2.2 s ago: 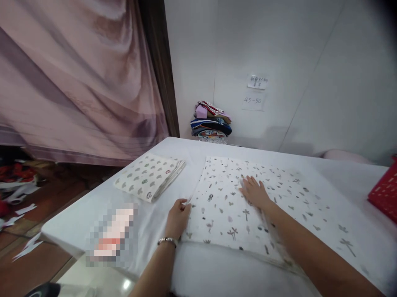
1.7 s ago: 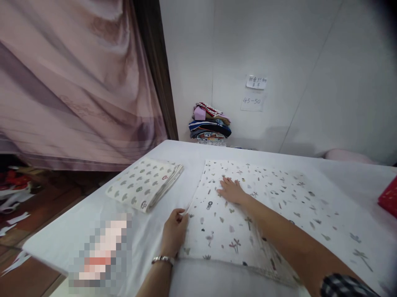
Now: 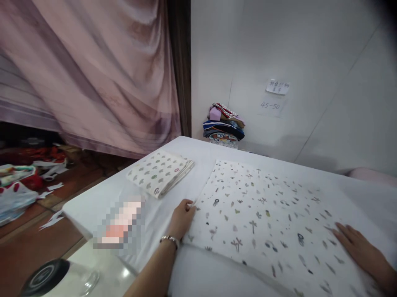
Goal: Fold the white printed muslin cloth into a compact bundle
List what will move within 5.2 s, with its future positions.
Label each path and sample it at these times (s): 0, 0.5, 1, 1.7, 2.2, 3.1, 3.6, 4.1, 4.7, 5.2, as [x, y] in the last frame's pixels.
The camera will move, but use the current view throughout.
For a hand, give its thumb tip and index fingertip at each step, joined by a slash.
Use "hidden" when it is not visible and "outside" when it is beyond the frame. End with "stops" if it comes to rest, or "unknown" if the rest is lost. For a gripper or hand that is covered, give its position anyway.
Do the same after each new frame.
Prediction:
white muslin cloth with palm and flamingo print: [265, 213] [272, 213] [272, 213] [276, 220] [271, 217] [266, 216] stops
left hand: [193, 207]/[193, 205] [193, 205]/[191, 214] [187, 237]/[184, 220] [183, 240]/[184, 227] [185, 240]/[186, 231] [189, 213]/[187, 219] [200, 201]/[200, 199] [203, 202]/[204, 207] [204, 194]/[202, 194] [204, 192]/[203, 193]

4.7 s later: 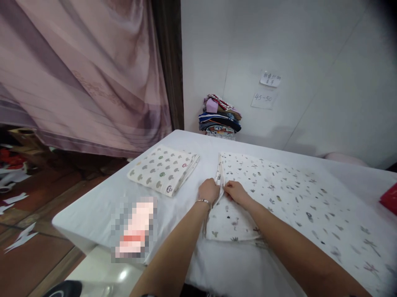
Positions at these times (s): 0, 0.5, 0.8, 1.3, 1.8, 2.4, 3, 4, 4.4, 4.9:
white muslin cloth with palm and flamingo print: [273, 198] [272, 198] [273, 198] [273, 198] [273, 198] [273, 198] [273, 198] [268, 198] [264, 197] [261, 197]
left hand: [218, 186]/[215, 186] [218, 184]/[216, 185] [217, 185]/[216, 185] [222, 186]/[222, 186] [225, 190]/[227, 181] [217, 187]/[216, 182] [214, 187]/[217, 184] [215, 185]/[216, 186] stops
right hand: [224, 188]/[225, 190] [224, 184]/[225, 191] [225, 187]/[223, 187] [227, 186]/[224, 183] [225, 185]/[228, 190] [221, 184]/[223, 188] [238, 185]/[239, 178] [226, 174]/[228, 168] [226, 156]/[225, 154] [221, 155]/[222, 154]

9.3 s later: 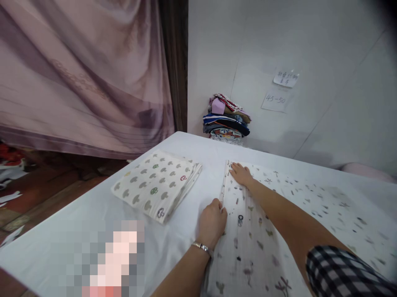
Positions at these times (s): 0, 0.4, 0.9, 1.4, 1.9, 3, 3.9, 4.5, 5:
white muslin cloth with palm and flamingo print: [282, 224] [282, 224] [286, 229] [291, 229] [290, 226] [291, 226] [294, 230] [291, 229] [284, 225]
left hand: [221, 210]/[221, 210] [221, 210]/[221, 210] [222, 210]/[221, 210] [223, 209]/[223, 208] [221, 201]/[219, 205] [226, 203]/[227, 201] [221, 204]/[222, 204] [224, 198]/[223, 194] [223, 203]/[224, 198]
right hand: [231, 170]/[230, 166] [229, 169]/[229, 165] [226, 184]/[224, 176] [229, 200]/[221, 197] [232, 201]/[226, 200] [233, 202]/[225, 200] [235, 200]/[229, 199] [227, 199]/[223, 199] [234, 188]/[228, 189]

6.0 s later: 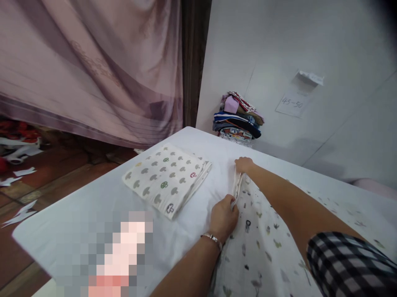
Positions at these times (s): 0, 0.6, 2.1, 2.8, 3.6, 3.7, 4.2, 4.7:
white muslin cloth with palm and flamingo print: [289, 231] [288, 228] [291, 231] [297, 237] stops
right hand: [238, 169]/[236, 165] [238, 162]/[236, 161] [238, 170]/[235, 170] [239, 180]/[237, 181] [239, 181]/[234, 180] [238, 182]/[234, 182] [240, 181]/[238, 182] [241, 181]/[238, 182]

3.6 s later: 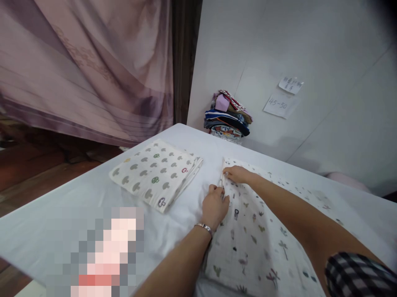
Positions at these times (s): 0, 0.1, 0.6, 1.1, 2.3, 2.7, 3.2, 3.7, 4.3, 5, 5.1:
left hand: [227, 196]/[224, 194] [226, 197]/[224, 196] [229, 195]/[227, 200] [221, 197]/[220, 200] stops

